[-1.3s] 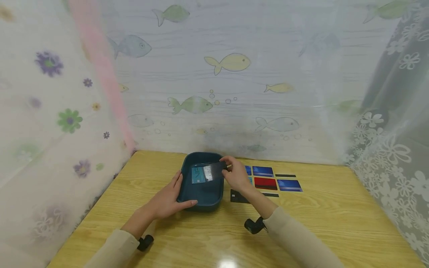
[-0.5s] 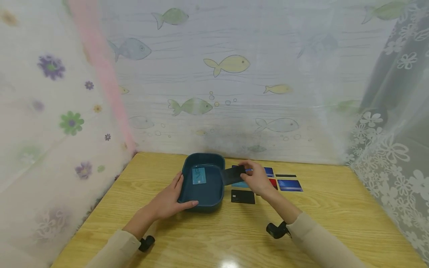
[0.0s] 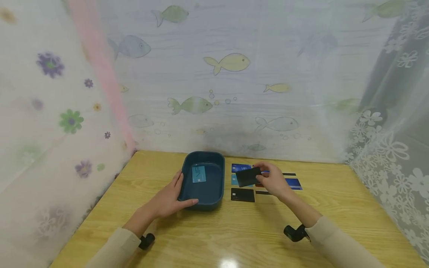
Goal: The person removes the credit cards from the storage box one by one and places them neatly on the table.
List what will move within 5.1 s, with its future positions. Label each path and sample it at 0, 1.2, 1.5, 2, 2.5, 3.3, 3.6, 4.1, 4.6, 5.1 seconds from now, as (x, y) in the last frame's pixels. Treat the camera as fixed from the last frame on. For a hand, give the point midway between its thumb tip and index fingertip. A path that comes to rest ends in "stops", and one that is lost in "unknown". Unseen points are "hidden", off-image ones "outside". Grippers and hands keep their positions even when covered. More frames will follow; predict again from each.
black credit card: (249, 177) (293, 195) (294, 196) stops
right hand: (253, 171) (298, 190) (298, 192) (294, 193) (294, 195) (263, 177) (244, 175) (223, 173) (202, 171) (197, 172)

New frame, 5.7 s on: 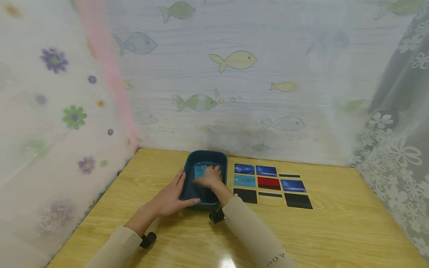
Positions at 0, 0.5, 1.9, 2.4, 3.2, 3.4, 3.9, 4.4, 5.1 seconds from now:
light blue VIP card: (200, 172) (201, 172) (203, 167) (203, 161) (219, 172) (225, 177) (244, 190) (246, 210) (245, 212)
right hand: (201, 172) (202, 172) (207, 165) (207, 159) (225, 169) (231, 173) (249, 188) (252, 207) (248, 211)

